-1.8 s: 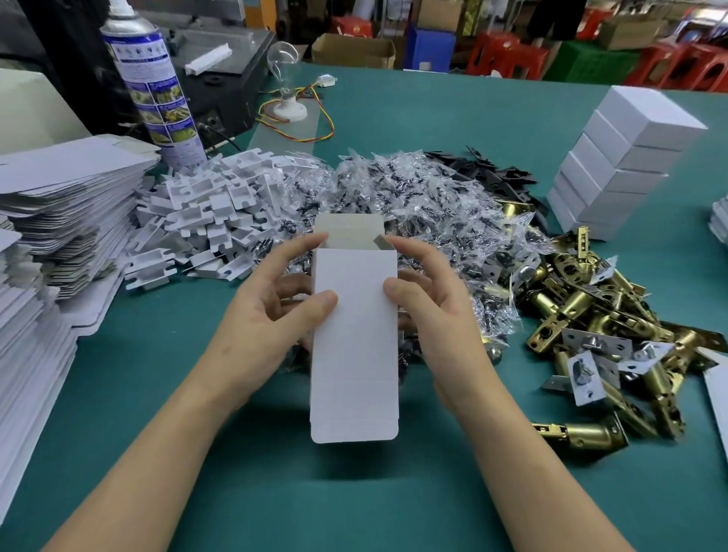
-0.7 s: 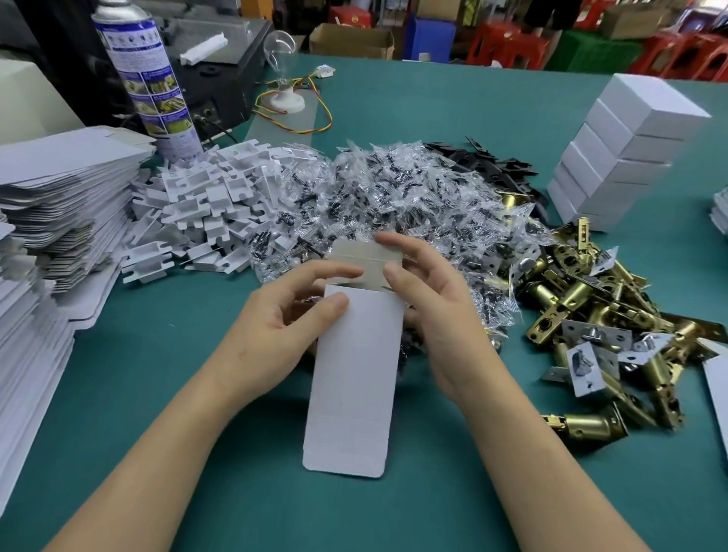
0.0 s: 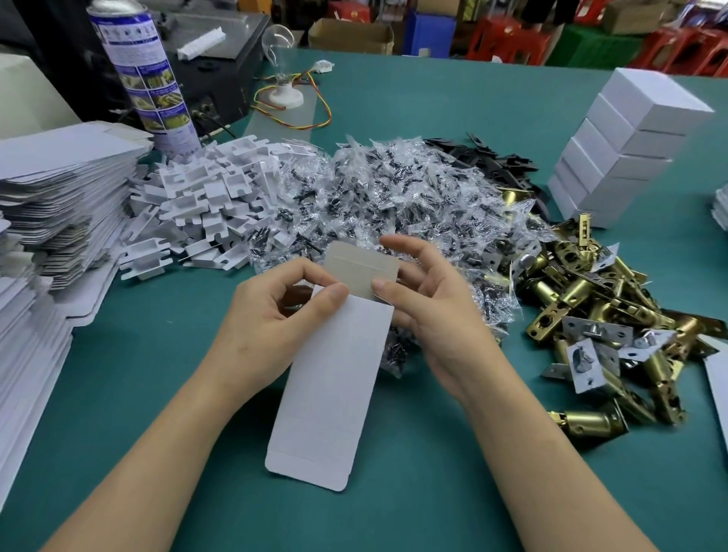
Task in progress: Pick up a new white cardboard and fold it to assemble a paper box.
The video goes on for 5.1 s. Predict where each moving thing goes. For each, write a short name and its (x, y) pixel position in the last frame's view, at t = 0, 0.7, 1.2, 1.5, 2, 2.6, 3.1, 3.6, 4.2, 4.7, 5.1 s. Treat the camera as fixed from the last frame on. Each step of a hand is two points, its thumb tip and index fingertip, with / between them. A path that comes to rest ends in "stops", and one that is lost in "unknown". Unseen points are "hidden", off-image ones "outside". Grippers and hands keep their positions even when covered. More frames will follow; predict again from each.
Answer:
white cardboard box: (336, 370) (344, 361) (374, 375) (389, 377) (392, 382) (389, 386) (386, 390) (381, 389) (386, 381) (386, 375) (393, 353)
left hand: (341, 288)/(338, 298) (336, 274)/(310, 251) (334, 271)/(331, 292) (336, 289)/(361, 288) (345, 293)/(370, 285) (341, 293)/(362, 285) (344, 298)/(357, 297) (339, 299)/(341, 302) (334, 288)/(351, 287) (337, 289)/(347, 286) (336, 282)/(346, 252)
right hand: (374, 285)/(378, 247) (362, 274)/(348, 258) (356, 288)/(352, 278) (357, 294)/(358, 272) (360, 297)/(359, 288) (353, 301)/(351, 275) (341, 312)/(346, 260) (369, 287)/(361, 254) (370, 289)/(364, 264) (374, 286)/(361, 276) (389, 265)/(387, 258)

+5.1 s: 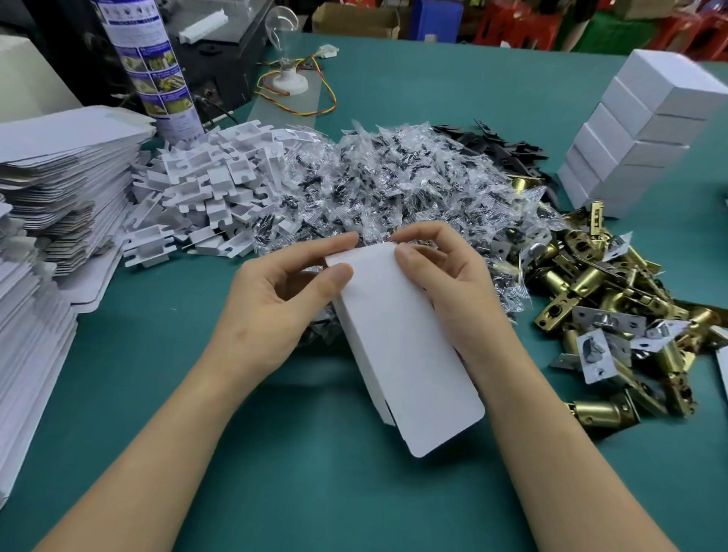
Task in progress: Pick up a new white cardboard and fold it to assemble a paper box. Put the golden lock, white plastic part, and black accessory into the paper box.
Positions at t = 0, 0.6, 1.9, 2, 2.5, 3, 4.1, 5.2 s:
white cardboard box: (400, 341) (401, 343) (379, 225) (377, 230) (357, 241) (403, 290) (414, 309) (403, 306)
golden lock latch: (496, 323) (496, 323) (496, 323) (496, 323) (496, 323) (496, 323) (483, 352) (539, 198)
left hand: (343, 269)/(353, 239) (346, 266)/(367, 247) (322, 245)/(342, 238) (320, 241)/(334, 212) (329, 250)/(330, 229) (367, 307)/(373, 276) (376, 323)/(383, 290) (375, 325)/(370, 298)
right hand: (396, 253)/(395, 245) (399, 250)/(394, 246) (374, 254)/(373, 233) (369, 255)/(367, 233) (430, 218)/(411, 217) (528, 223)/(526, 226) (474, 322)/(496, 335) (554, 199)/(499, 179)

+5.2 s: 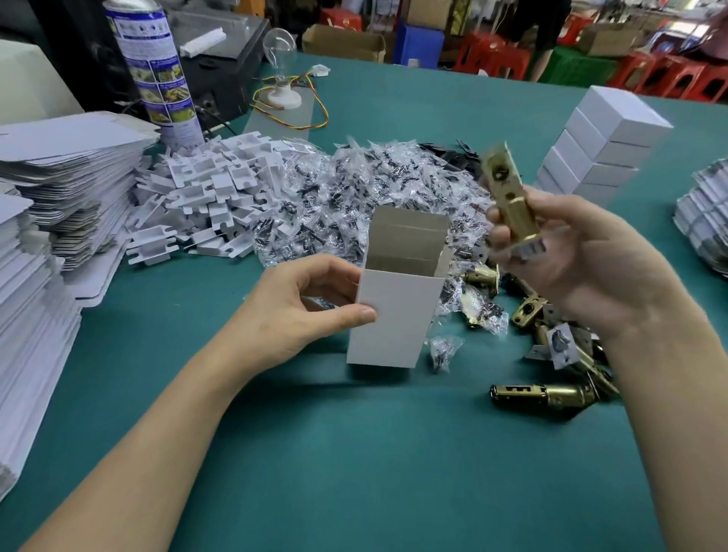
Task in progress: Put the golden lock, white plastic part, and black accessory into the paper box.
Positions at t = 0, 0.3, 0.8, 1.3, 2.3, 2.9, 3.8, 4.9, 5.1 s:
white cardboard box: (397, 298) (394, 296) (392, 296) (391, 297) (392, 309) (399, 331) (401, 327) (397, 320) (395, 322)
golden lock latch: (512, 203) (459, 155) (419, 184) (409, 236) hidden (409, 318) (425, 311) (438, 309) (432, 311)
left hand: (372, 315)/(368, 292) (366, 313)/(363, 290) (368, 310)/(363, 290) (363, 314)/(363, 292) (369, 330)/(363, 302) (274, 236)/(275, 242) (266, 219)/(263, 220) (403, 299)/(380, 286) (408, 282)/(374, 251)
right hand: (525, 206)/(480, 189) (481, 168)/(457, 115) (417, 173)/(410, 159) (407, 242)/(414, 224) (449, 270)/(447, 235) (394, 356)/(393, 319) (394, 365)/(393, 313) stops

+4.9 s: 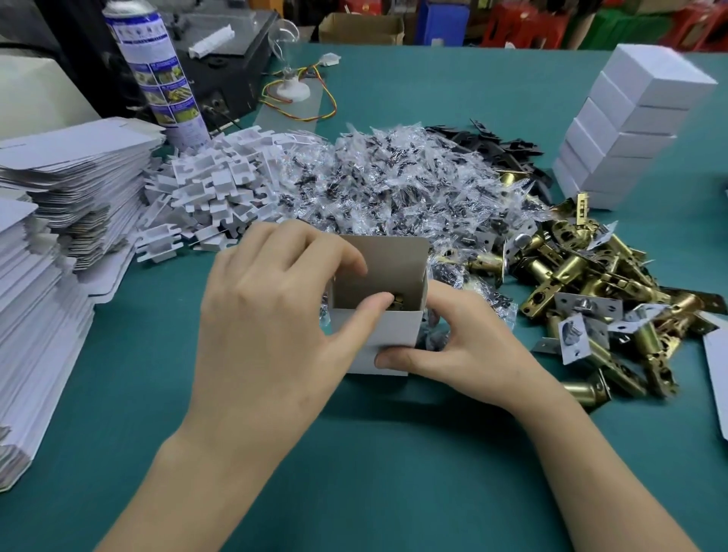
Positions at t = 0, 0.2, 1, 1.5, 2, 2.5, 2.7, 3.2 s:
white cardboard box: (380, 313) (379, 314) (383, 319) (390, 320) stops
golden lock latch: (396, 302) (390, 304) (391, 310) (394, 314) (395, 316) (396, 315) (394, 315) (395, 323)
left hand: (379, 291)/(354, 278) (377, 273)/(343, 241) (380, 368)/(395, 328) (385, 365)/(392, 328) (389, 364)/(397, 328) (387, 367)/(395, 330) (387, 368)/(398, 329) (400, 373)/(412, 330)
right hand: (376, 354)/(371, 304) (376, 358)/(372, 307) (480, 139)/(477, 145) (473, 135)/(458, 136) (495, 152)/(466, 149) (490, 150)/(465, 138) (482, 152)/(468, 139) (466, 101)/(455, 79)

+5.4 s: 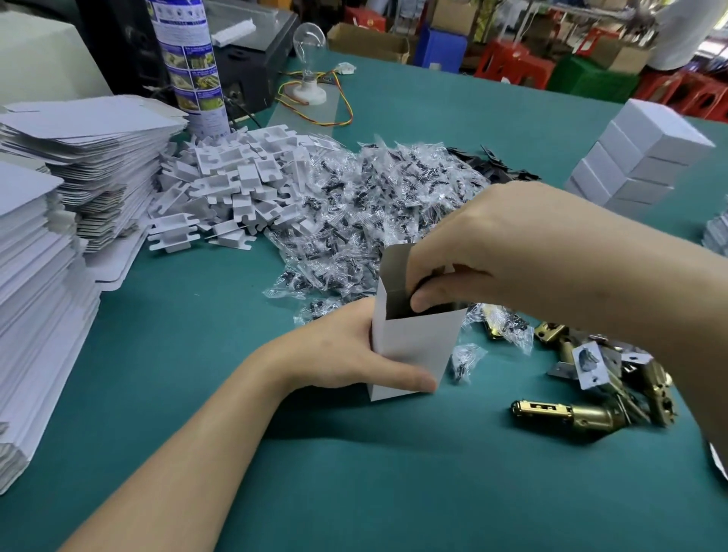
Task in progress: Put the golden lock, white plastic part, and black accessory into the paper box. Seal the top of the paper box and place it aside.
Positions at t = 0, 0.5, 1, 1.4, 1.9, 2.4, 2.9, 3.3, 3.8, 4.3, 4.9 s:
white cardboard box: (415, 336) (410, 341) (413, 326) (403, 325) (404, 325) (406, 328) (405, 327) (403, 327) (401, 330) (396, 322) (405, 322)
black strike plate: (423, 287) (396, 308) hidden hidden hidden hidden hidden hidden hidden hidden hidden
small clear bag of screws: (466, 361) (466, 361) (466, 361) (466, 361) (503, 301) (412, 259) hidden hidden hidden hidden hidden
left hand: (432, 377)/(439, 321) (441, 373)/(460, 297) (428, 366)/(439, 317) (419, 365)/(448, 306) (422, 365)/(438, 309) (417, 370)/(430, 315) (407, 361)/(421, 317) (379, 265)/(418, 270) (396, 290)/(423, 270) (385, 256)/(389, 220) (411, 289)/(403, 226)
right hand: (402, 289)/(412, 291) (411, 304)/(422, 323) (493, 225)/(493, 218) (443, 379)/(452, 337) (516, 288)/(509, 274) (440, 245)/(427, 240) (446, 257)/(430, 241) (447, 282)/(421, 276) (420, 292)/(413, 273) (412, 272)/(392, 262) (430, 275)/(406, 260)

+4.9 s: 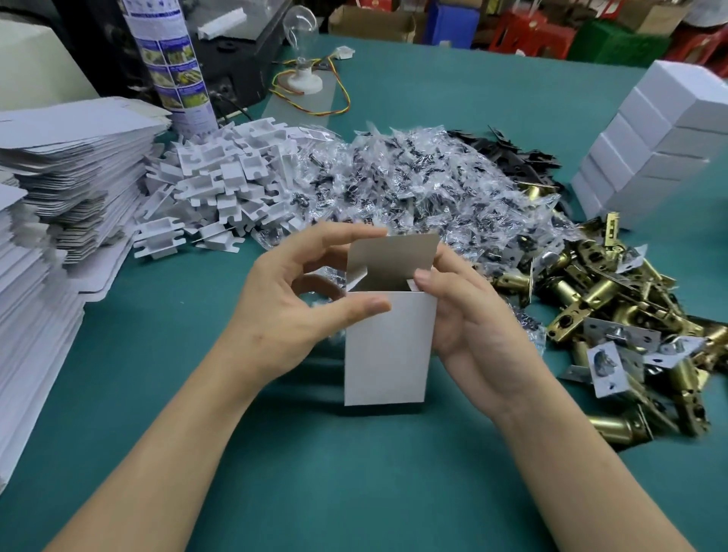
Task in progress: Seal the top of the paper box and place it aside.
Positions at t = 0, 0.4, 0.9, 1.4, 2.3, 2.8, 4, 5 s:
white cardboard box: (389, 330) (390, 328) (389, 328) (387, 333) (388, 336) (387, 339) (391, 346) (390, 346)
left hand: (391, 295)/(380, 225) (386, 293)/(372, 281) (368, 266)/(353, 229) (374, 277)/(372, 278) (373, 268)/(384, 254) (367, 266)/(378, 264) (376, 302)/(375, 278) (358, 286)/(374, 269)
right hand: (417, 276)/(393, 260) (416, 283)/(396, 271) (423, 259)/(401, 255) (420, 257)/(398, 276) (402, 279)/(388, 268) (409, 273)/(387, 271) (416, 287)/(393, 276) (406, 296)/(390, 266)

